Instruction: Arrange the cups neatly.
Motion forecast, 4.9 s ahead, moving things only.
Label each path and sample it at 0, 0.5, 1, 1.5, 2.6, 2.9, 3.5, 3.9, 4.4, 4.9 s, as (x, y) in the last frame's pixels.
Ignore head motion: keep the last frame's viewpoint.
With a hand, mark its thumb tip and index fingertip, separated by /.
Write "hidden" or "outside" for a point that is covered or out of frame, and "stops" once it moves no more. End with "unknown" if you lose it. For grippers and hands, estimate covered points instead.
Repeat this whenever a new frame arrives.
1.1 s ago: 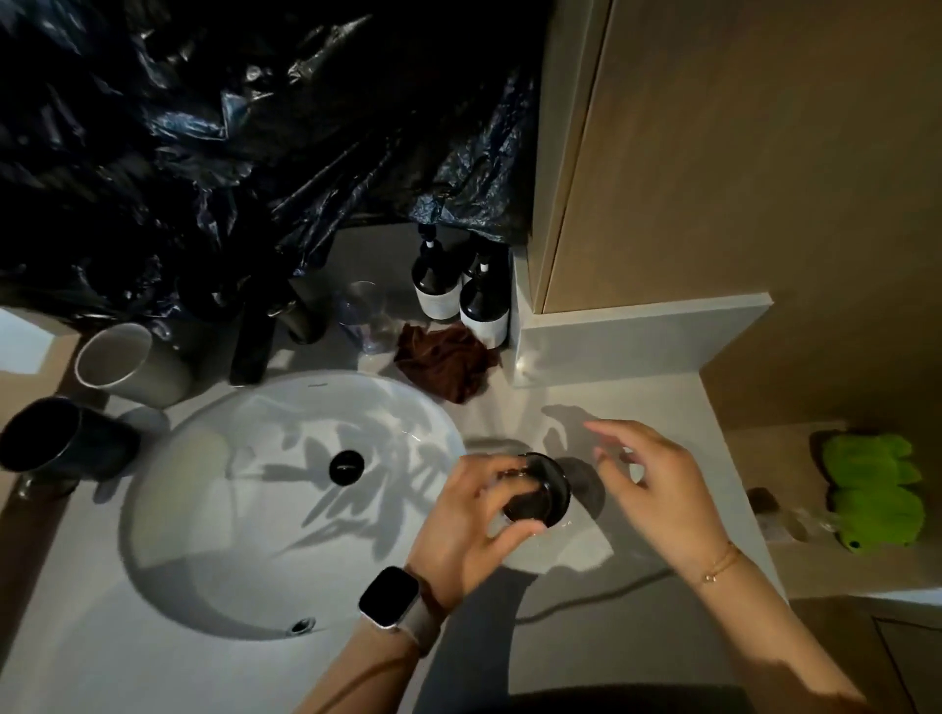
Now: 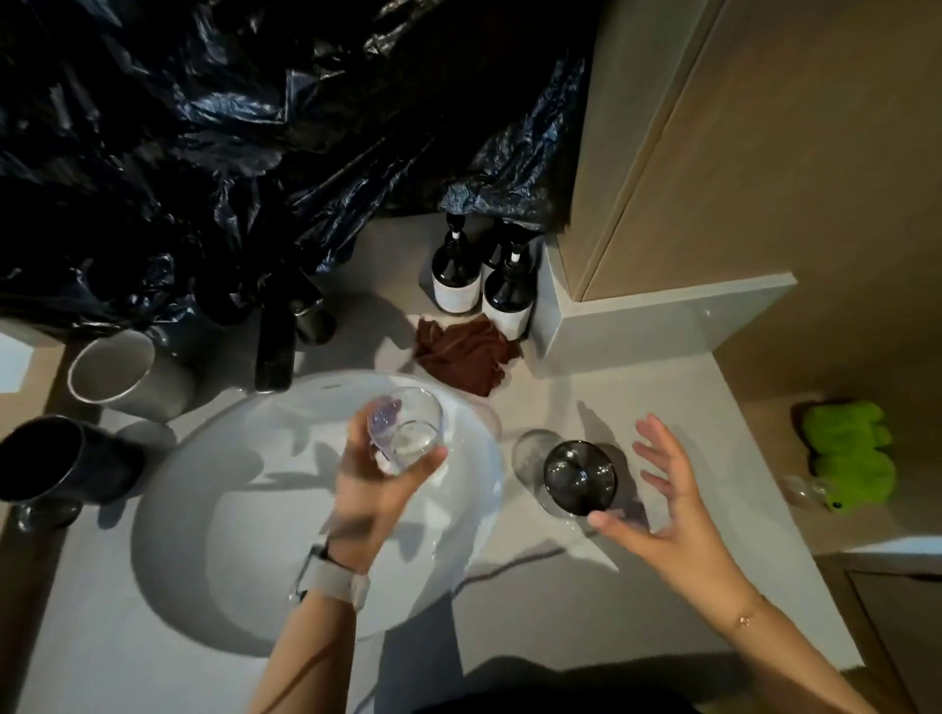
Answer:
dark smoked glass tumbler: (578, 480) (626, 465) (729, 374) (720, 359) stops
clear glass tumbler: (406, 428) (529, 501) (637, 393) (648, 375) stops
black mug: (69, 462) (69, 462) (69, 462) (69, 462) (69, 462) (69, 462) (49, 461) (52, 460) (35, 462) (120, 518)
white mug: (130, 375) (130, 375) (130, 375) (130, 375) (130, 375) (130, 375) (155, 381) (144, 388) (132, 393) (281, 521)
left hand: (442, 454)/(399, 405) (569, 537)/(520, 473) (686, 421)/(629, 365) (698, 395)/(637, 363) (119, 557)/(102, 535) (40, 518)/(24, 516) outside/(11, 544) (1, 508)/(15, 543) outside (55, 583)/(78, 607)
right hand: (591, 521)/(638, 419) (593, 502)/(627, 439) (697, 401)/(731, 351) (702, 388)/(747, 332) (266, 507)/(256, 478) (184, 467)/(168, 441) (134, 415)/(153, 399) (163, 385)/(177, 346) (150, 406)/(148, 430) (299, 558)/(307, 599)

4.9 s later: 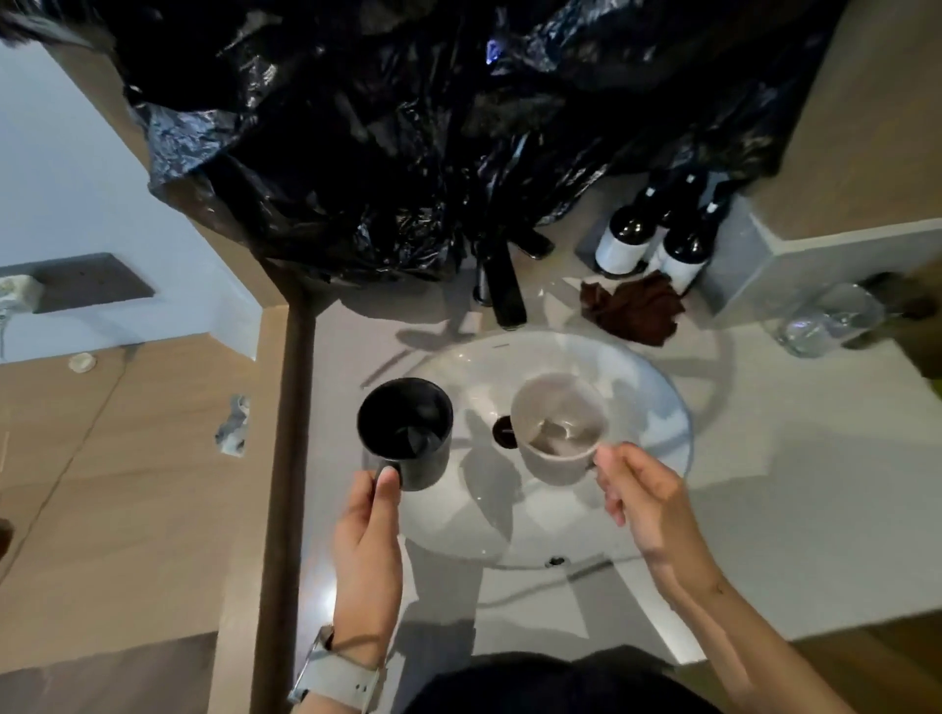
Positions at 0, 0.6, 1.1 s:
black mug: (406, 430) (711, 377) (717, 344)
white mug: (559, 427) (816, 383) (767, 339)
left hand: (390, 471)/(410, 492) (705, 412)/(730, 433) (750, 378)/(754, 406)
right hand: (601, 448)/(601, 489) (882, 402)/(879, 442) (814, 363)/(821, 386)

